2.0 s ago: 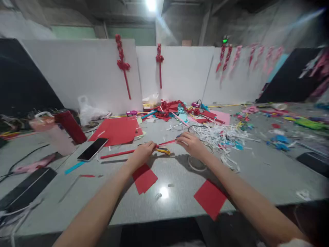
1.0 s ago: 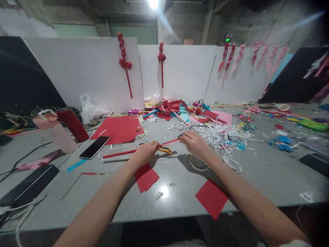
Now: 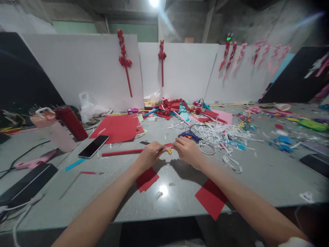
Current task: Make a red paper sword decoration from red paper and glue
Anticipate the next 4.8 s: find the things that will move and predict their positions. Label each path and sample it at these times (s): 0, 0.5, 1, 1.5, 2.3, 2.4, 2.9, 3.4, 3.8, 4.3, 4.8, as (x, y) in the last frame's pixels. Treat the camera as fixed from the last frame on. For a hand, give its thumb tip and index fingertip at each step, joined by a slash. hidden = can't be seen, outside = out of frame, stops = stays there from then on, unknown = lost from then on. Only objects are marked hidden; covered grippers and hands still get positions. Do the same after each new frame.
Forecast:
white tape backing strip: hidden hidden hidden (165, 145) (163, 137) (163, 136) (163, 137) hidden hidden hidden hidden
left hand: (167, 151)/(168, 150) (166, 150)/(168, 148) (167, 143)/(166, 147) (156, 134)/(155, 145) (142, 130)/(144, 137) (136, 129)/(136, 133) (142, 135)/(144, 131) (155, 148)/(156, 149) (160, 149)/(161, 148) (160, 149)/(161, 148) (164, 151)/(164, 150)
right hand: (174, 147)/(173, 149) (174, 147)/(175, 150) (176, 144)/(174, 147) (183, 144)/(179, 143) (184, 140)/(181, 141) (184, 140)/(181, 140) (182, 140)/(179, 140) (180, 141)/(174, 139) (176, 145)/(174, 145) (177, 144)/(176, 144) (175, 147)/(174, 148)

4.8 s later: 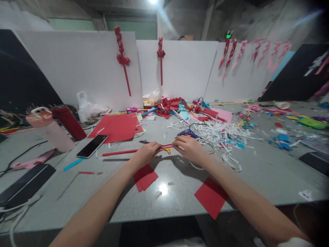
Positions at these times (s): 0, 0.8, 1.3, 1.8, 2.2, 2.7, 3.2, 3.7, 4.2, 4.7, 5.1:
long red paper stick: (139, 150) (141, 151) (138, 149) (142, 141) (143, 140) (147, 143) (135, 152) (132, 153) stops
blue hot glue gun: (187, 134) (187, 134) (187, 134) (187, 134) (187, 134) (187, 134) (185, 134) (186, 133) (185, 126) stops
left hand: (163, 151)/(163, 149) (164, 151)/(165, 150) (160, 148)/(160, 148) (153, 142)/(155, 140) (150, 142)/(152, 138) (160, 146)/(164, 142) (157, 144)/(158, 142) (155, 144)/(154, 144) stops
right hand: (174, 146)/(173, 147) (173, 148)/(170, 148) (176, 145)/(174, 145) (179, 148)/(176, 147) (167, 159)/(163, 154) (173, 144)/(171, 143) (187, 132)/(189, 129) (188, 137)/(194, 133) (187, 132)/(190, 128) (186, 132)/(188, 130) (187, 133)/(187, 131)

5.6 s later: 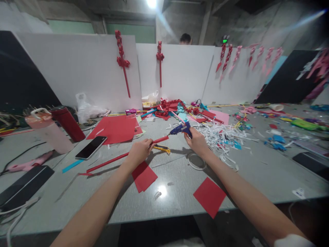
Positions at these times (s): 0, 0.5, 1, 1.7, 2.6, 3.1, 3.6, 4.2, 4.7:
long red paper stick: (130, 153) (129, 153) (129, 153) (136, 148) (146, 152) (145, 152) (146, 151) (142, 152) (142, 153)
blue hot glue gun: (181, 129) (181, 129) (181, 130) (180, 138) (188, 138) stops
left hand: (155, 145)/(152, 145) (155, 144)/(152, 145) (153, 143)/(151, 144) (153, 140)/(156, 132) (166, 146)/(168, 143) stops
right hand: (185, 134)/(185, 132) (186, 135)/(185, 130) (185, 135)/(184, 131) (173, 137)/(174, 135) (176, 137)/(174, 134) (176, 137)/(174, 135) (176, 136)/(174, 132) (175, 136)/(169, 133) (173, 137)/(172, 134)

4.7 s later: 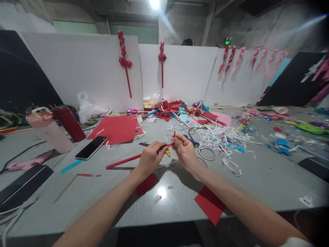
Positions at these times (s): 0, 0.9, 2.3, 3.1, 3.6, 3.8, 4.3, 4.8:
left hand: (167, 149)/(169, 147) (166, 149)/(167, 147) (168, 151)/(168, 149) (168, 151)/(170, 148) (169, 152)/(170, 153) (170, 153)/(170, 155) (170, 151)/(170, 153) (168, 147)/(169, 148)

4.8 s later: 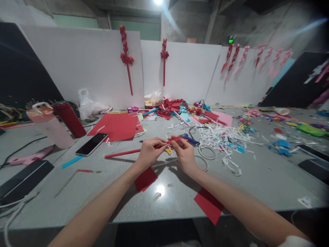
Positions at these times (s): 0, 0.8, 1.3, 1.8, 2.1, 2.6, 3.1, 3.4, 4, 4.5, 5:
long red paper stick: (142, 150) (143, 149) (146, 148) (147, 149) (148, 147) (143, 146) stops
right hand: (172, 142)/(172, 137) (173, 140)/(169, 138) (177, 136)/(174, 133) (178, 135)/(175, 132) (178, 135)/(176, 132) (174, 139)/(171, 134) (173, 139)/(170, 138) (172, 142)/(169, 142) (174, 140)/(169, 140) (175, 139)/(172, 136) (171, 140)/(171, 139)

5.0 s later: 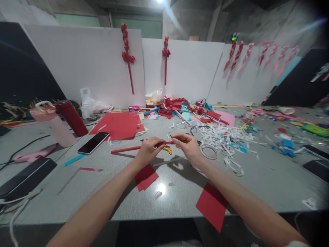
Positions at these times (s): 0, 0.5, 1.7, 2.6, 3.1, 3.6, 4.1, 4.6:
right hand: (173, 139)/(172, 138) (170, 144)/(170, 144) (170, 147)/(170, 148) stops

